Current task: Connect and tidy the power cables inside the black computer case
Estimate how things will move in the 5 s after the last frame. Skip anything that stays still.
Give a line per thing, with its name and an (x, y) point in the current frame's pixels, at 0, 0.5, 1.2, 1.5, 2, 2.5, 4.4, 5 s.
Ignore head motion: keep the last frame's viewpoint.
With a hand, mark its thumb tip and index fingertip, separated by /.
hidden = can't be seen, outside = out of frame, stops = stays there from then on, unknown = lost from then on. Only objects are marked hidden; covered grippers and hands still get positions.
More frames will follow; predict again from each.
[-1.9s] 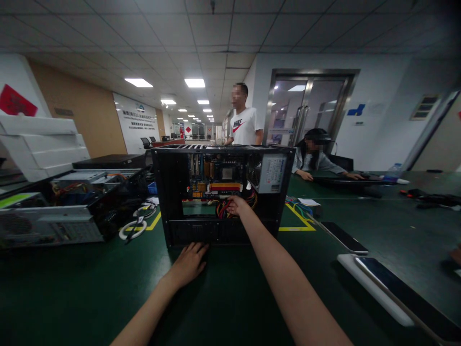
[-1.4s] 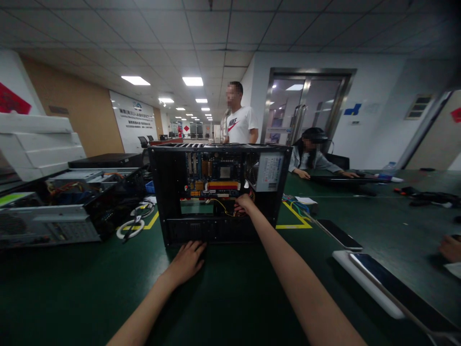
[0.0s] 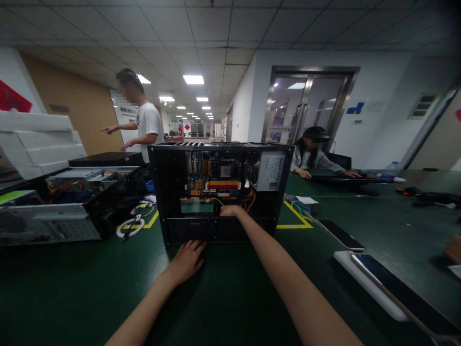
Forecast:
red, yellow and black power cable bundle: (238, 205) (223, 207) (222, 207) (223, 206) (222, 206) (222, 206) (236, 205) (236, 205)
right hand: (221, 221)/(221, 220) (220, 207)/(220, 205) (227, 202)/(226, 199) (227, 201)/(226, 199) (227, 199)/(227, 197) (227, 199)/(226, 197) (218, 219)/(216, 216) (221, 223)/(221, 224)

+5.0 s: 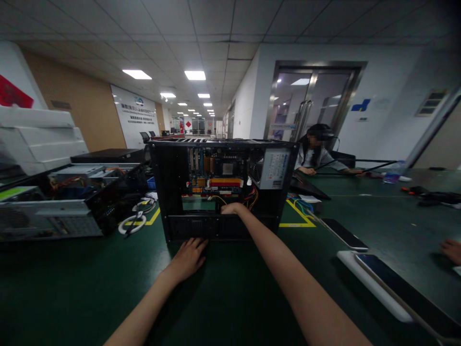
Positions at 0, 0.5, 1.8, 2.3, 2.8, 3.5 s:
red, yellow and black power cable bundle: (238, 203) (224, 206) stops
right hand: (222, 221)/(223, 222) (218, 209)/(221, 208) (230, 199)/(229, 197) stops

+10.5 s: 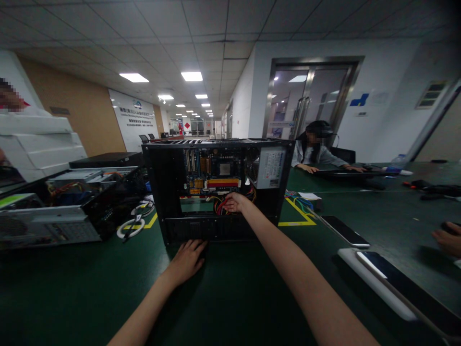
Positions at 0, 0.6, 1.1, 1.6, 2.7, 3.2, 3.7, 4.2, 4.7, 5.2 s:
red, yellow and black power cable bundle: (223, 206) (239, 208) (239, 204) (236, 203) (235, 204) (222, 205) stops
right hand: (226, 199)/(225, 200) (237, 206)/(237, 208) (229, 212)/(227, 213) (220, 221)/(219, 219) (219, 217)/(225, 219) (220, 200)/(222, 198) (228, 201)/(228, 200) stops

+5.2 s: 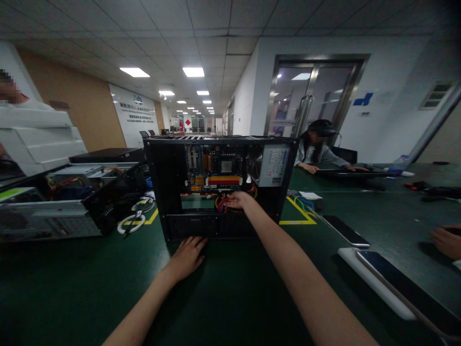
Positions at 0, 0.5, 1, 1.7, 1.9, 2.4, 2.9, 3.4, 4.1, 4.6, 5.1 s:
red, yellow and black power cable bundle: (223, 203) (222, 202) (222, 202) (222, 203) (223, 203) (238, 204) (239, 203) (230, 203) (234, 203) (222, 204) (221, 204)
right hand: (228, 197)/(227, 195) (228, 195)/(227, 194) (228, 196)/(227, 194) (227, 195)/(227, 196) (226, 198)/(226, 199) (232, 197)/(232, 198) (236, 202)/(233, 201) (227, 209)/(223, 209) (227, 220)/(225, 222) (219, 214)/(224, 215) (221, 203)/(222, 201)

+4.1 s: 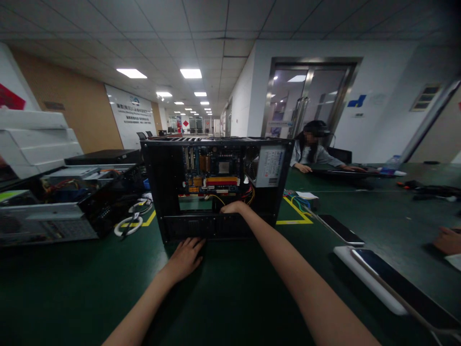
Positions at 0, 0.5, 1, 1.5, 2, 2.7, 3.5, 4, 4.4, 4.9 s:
red, yellow and black power cable bundle: (232, 204) (220, 205) stops
right hand: (225, 221)/(223, 223) (217, 215)/(222, 216) (219, 204)/(220, 202) (227, 200)/(225, 199) stops

